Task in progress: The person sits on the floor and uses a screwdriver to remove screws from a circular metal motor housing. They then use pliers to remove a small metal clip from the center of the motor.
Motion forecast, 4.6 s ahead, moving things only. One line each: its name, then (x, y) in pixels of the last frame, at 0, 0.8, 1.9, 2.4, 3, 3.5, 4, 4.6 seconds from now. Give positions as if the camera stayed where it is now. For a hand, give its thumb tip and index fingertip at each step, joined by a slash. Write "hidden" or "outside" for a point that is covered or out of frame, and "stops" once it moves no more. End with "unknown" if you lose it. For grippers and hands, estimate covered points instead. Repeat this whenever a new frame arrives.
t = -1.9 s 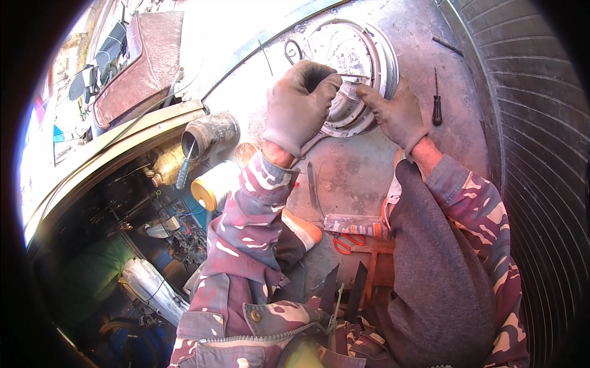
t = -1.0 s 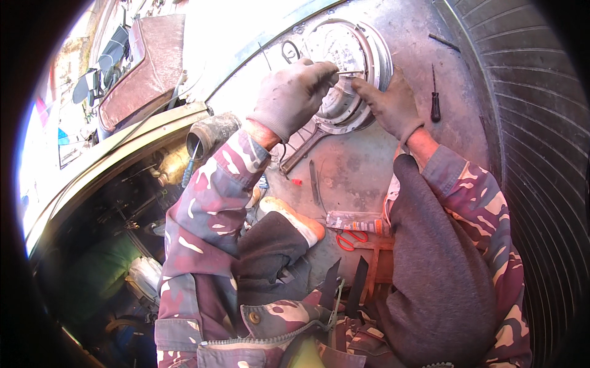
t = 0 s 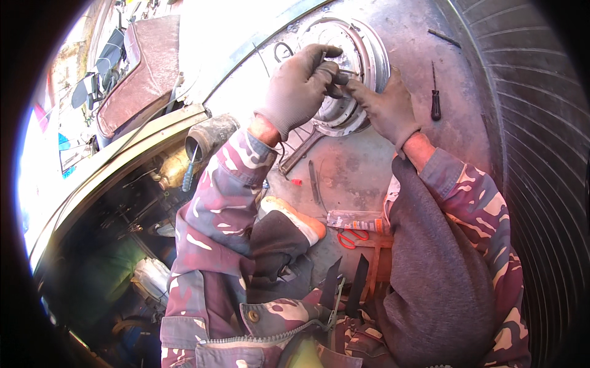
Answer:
small silver hex key: (347, 72) hidden (348, 72) (345, 72) (328, 134) (347, 167) stops
large adjustable wrench: (305, 148) (305, 148) (305, 148) (305, 148) (305, 148) (305, 148) (316, 144) (313, 180)
left hand: (331, 65)/(339, 55) (335, 76)/(341, 71) (336, 68)/(324, 87) (333, 78)/(316, 77) (318, 146)/(321, 143) (323, 174)/(317, 163) (313, 159)/(306, 149) (322, 190)/(320, 182)
right hand: (346, 85)/(378, 76) (348, 78)/(373, 69) (347, 80)/(373, 71) (346, 78)/(370, 70) (355, 84)/(371, 75) (373, 71)/(375, 55) (373, 54)/(373, 44) (366, 58)/(368, 52)

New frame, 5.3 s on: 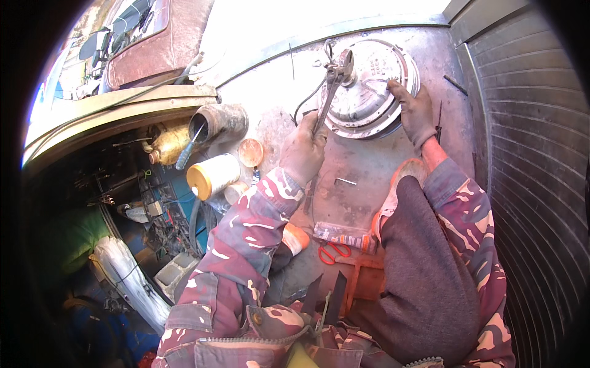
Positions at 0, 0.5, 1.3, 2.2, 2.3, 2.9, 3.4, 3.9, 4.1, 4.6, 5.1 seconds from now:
large adjustable wrench: (328, 99) (328, 100) (331, 94) (317, 87) (329, 98) (325, 94) (317, 95) (292, 169) (298, 183) (326, 190) (332, 184)
left hand: (322, 131)/(318, 115) (324, 131)/(319, 117) (332, 127)/(327, 115) (322, 126)/(318, 110) (325, 124)/(321, 108) (324, 126)/(319, 109) (319, 129)/(315, 113) (299, 172)/(301, 174) (303, 181)/(306, 184) (335, 200)/(332, 197) (320, 52)/(314, 46)
right hand: (391, 82)/(392, 81) (391, 82)/(391, 81) (386, 84)/(391, 83) (389, 85)/(392, 84) (389, 84)/(390, 82) (389, 85)/(391, 84) (389, 85)/(391, 82) (390, 88)/(389, 84) (386, 92)/(393, 86) stops

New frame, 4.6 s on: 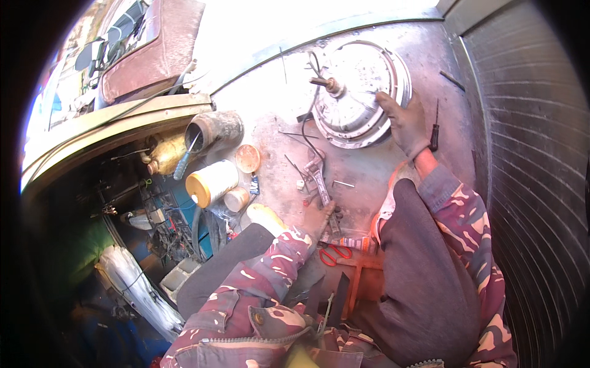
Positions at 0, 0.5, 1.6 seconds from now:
left hand: (334, 202)/(331, 199) (310, 56)/(304, 50) (324, 69)/(322, 63)

